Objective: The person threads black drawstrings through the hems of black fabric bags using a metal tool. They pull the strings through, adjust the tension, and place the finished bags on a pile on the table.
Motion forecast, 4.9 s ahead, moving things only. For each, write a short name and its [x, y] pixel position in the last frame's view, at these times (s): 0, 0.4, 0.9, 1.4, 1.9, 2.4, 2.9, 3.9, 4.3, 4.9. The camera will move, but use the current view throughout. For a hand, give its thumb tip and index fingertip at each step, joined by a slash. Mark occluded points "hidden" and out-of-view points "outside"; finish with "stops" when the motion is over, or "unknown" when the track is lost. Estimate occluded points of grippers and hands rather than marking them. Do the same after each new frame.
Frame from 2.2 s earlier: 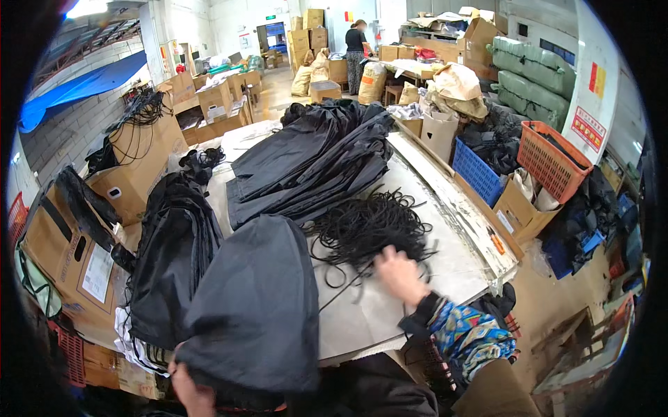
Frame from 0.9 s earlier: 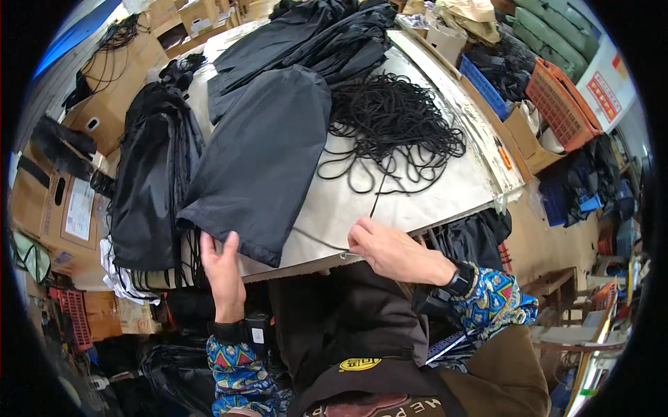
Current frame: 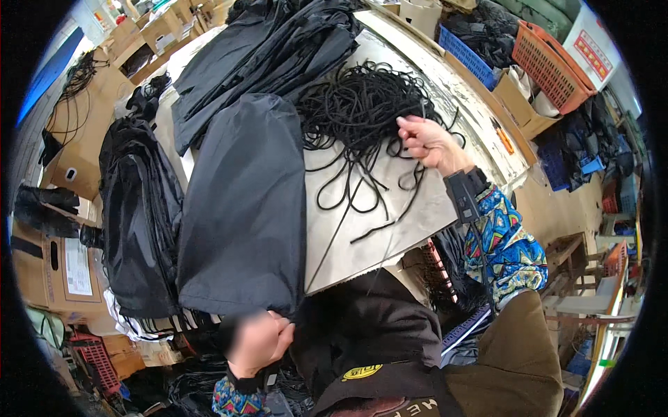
black drawstring: [332, 242] [324, 215] [380, 183] [378, 242] [373, 306] [403, 291] [313, 327] [309, 329] [323, 341] [323, 348]
thin metal threading tool: [423, 130] [406, 172] [397, 150] [411, 219] [468, 184] [463, 202] [456, 226] [388, 315] [368, 314] [360, 324]
left hand: [289, 326]/[287, 325] [264, 275]/[253, 263] [345, 289]/[342, 277] [367, 262]/[369, 244] [357, 386]/[360, 380] [276, 400]/[275, 397] [221, 351]/[235, 347] [328, 312]/[340, 296] [339, 322]/[347, 316] [340, 326]/[342, 318]
right hand: [398, 119]/[404, 125] [376, 167]/[365, 158] [396, 160]/[395, 157] [377, 256]/[369, 258] [456, 146]/[445, 145] [438, 189]/[430, 148] [420, 240]/[423, 250] [375, 333]/[363, 328] [370, 322]/[360, 320] [367, 330]/[362, 322]

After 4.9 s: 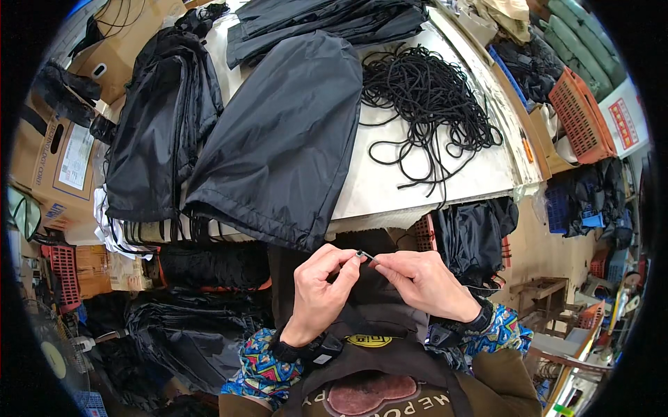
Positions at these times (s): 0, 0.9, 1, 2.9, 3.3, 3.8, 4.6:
black fabric bag: [284, 144] [284, 144] [284, 144] [287, 140] [287, 138] [320, 127] [343, 99]
black drawstring: [359, 255] [350, 278] [356, 277] [357, 227] [355, 218] [390, 219] [382, 211]
thin metal threading tool: [378, 262] [383, 315] [391, 327] [433, 254] [418, 252] [394, 220] [370, 203]
left hand: [356, 259]/[359, 252] [332, 226]/[338, 225] [331, 225]/[338, 225] [333, 216]/[331, 236] [335, 210]/[335, 230] [371, 197]/[375, 227] [349, 184]/[357, 200]
right hand: [384, 269]/[380, 260] [395, 318]/[387, 308] [402, 331]/[393, 322] [370, 252]/[365, 236] [353, 244]/[348, 225] [409, 231]/[404, 216] [398, 227]/[391, 234]

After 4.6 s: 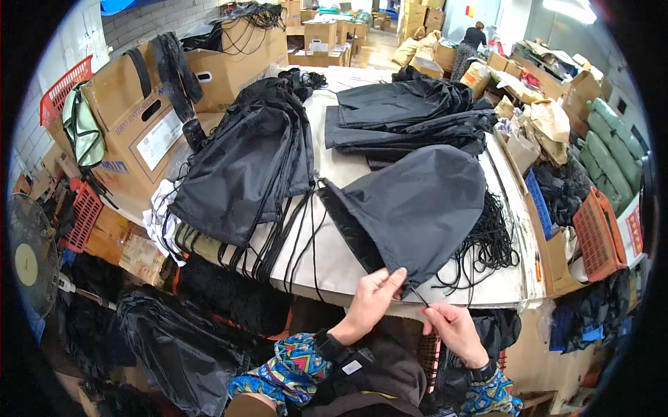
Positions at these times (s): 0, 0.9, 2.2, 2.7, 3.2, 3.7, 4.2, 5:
black fabric bag: [412, 208] [466, 231] [414, 228] [417, 227] [422, 226] [431, 203] [430, 225] [424, 226]
black drawstring: [420, 297] [511, 299] [426, 272] [430, 264] [416, 303] [420, 290] [423, 316] [421, 321]
thin metal threading tool: [412, 290] hidden [427, 275] [431, 268] [463, 339] [483, 329] [438, 321] [423, 322]
left hand: [405, 272]/[405, 285] [362, 263]/[370, 257] [381, 302]/[377, 305] [386, 297]/[391, 303] [397, 289]/[397, 294] [385, 267]/[384, 282] [419, 308]/[415, 322] [389, 264]/[393, 280]
right hand: [428, 311]/[421, 316] [593, 300]/[582, 285] [417, 278]/[419, 298] [428, 274]/[426, 284] [425, 321]/[427, 309] [447, 319]/[447, 307] [430, 325]/[428, 313] [429, 328]/[426, 323]

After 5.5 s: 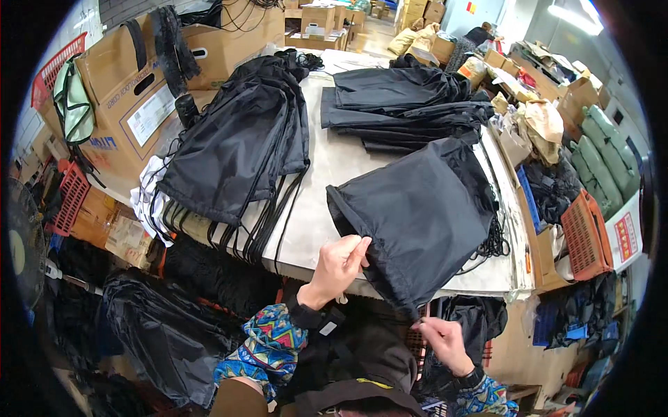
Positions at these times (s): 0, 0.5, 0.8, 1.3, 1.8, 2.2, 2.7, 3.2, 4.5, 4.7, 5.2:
black fabric bag: [417, 221] [418, 225] [424, 227] [429, 216] [478, 236] [437, 242] [458, 227] [350, 166] [408, 187] stops
black drawstring: [417, 321] [434, 328] [430, 332] [342, 179] [550, 241] [523, 274] [491, 260] [459, 246] [415, 276] [404, 268] [407, 273]
thin metal threading tool: [417, 322] [433, 327] [429, 331] [356, 203] [521, 238] [523, 257] [525, 272] [525, 283] [474, 301] [431, 295] [424, 290]
left hand: [368, 241]/[363, 256] [331, 209]/[347, 223] [344, 220]/[352, 239] [385, 262]/[387, 255] [393, 287]/[392, 275] [344, 240]/[334, 218] [366, 167]/[363, 162] [256, 170]/[253, 165] [382, 267]/[381, 259] [404, 263]/[412, 266] [400, 269]/[399, 263]
right hand: [423, 326]/[418, 326] [437, 333]/[433, 332] [432, 339]/[433, 332] [398, 325]/[396, 321] [517, 237]/[511, 215] [631, 297]/[633, 268] [547, 282]/[557, 264] [522, 292]/[519, 286] [445, 278]/[442, 272] [419, 288]/[417, 277] [423, 288]/[415, 281]

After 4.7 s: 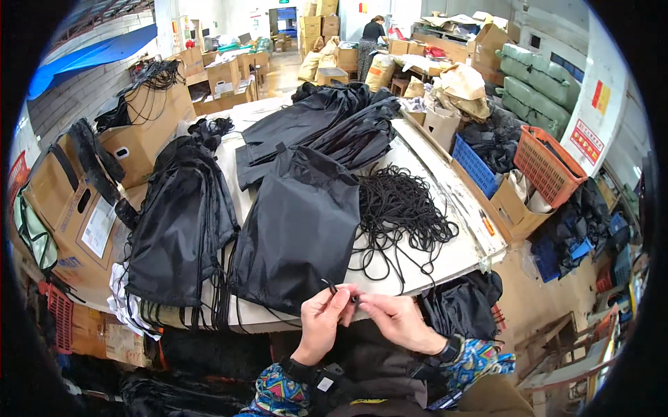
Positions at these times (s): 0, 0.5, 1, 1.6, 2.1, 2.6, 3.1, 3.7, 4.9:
black fabric bag: [297, 229] [297, 229] [297, 229] [297, 229] [297, 229] [297, 229] [297, 229] [297, 229] [286, 247]
black drawstring: [344, 294] [352, 296] [327, 325] [353, 294] [353, 297] [347, 294] [327, 302] [352, 288] [312, 343]
thin metal threading tool: [381, 308] [377, 304] [439, 250] [400, 299] [403, 301] [401, 306] [397, 315] [393, 296] [359, 318]
left hand: [342, 290]/[354, 289] [342, 296]/[341, 290] [293, 302]/[292, 298] [338, 287]/[330, 270] [340, 291]/[342, 289] [328, 293]/[327, 282] [293, 283]/[297, 283] [350, 315]/[345, 303] [318, 329]/[322, 318]
right hand: [366, 307]/[360, 297] [375, 303]/[365, 300] [442, 250]/[435, 248] [380, 298]/[376, 289] [384, 307]/[370, 292] [382, 308]/[372, 294] [375, 316]/[365, 301] [385, 294]/[384, 287] [354, 320]/[347, 314]

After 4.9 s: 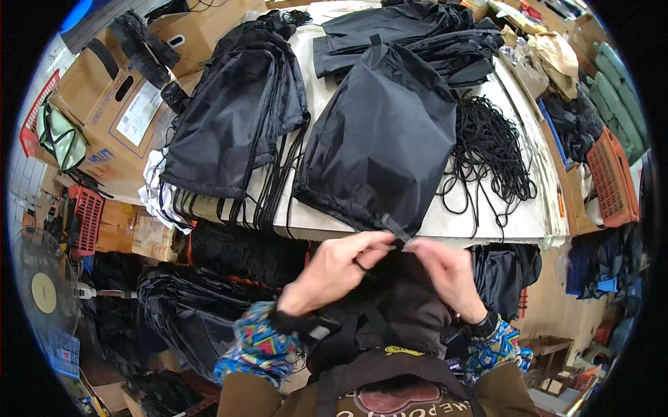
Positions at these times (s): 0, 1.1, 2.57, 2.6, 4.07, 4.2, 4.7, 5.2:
black fabric bag: [381, 141] [381, 163] [223, 110] [215, 109] [231, 120] stops
thin metal threading tool: [428, 253] [438, 243] [437, 253] [438, 251] [546, 183] [532, 197] [490, 233] [499, 227]
tangled bunch of black drawstrings: [488, 151] [488, 151] [488, 151] [488, 151] [488, 151] [488, 151] [512, 139] [505, 135]
left hand: [379, 253]/[387, 240] [317, 187]/[296, 168] [251, 83]/[245, 72] [252, 83]/[246, 73] [453, 240]/[450, 234] [443, 192]/[447, 162] [500, 109]/[508, 80] [463, 134]/[466, 126]
right hand: [422, 254]/[416, 244] [451, 251]/[444, 238] [453, 235]/[455, 228] [453, 234]/[455, 228] [544, 190]/[532, 187] [505, 211]/[494, 213] [492, 239]/[484, 241] [502, 232]/[491, 235]

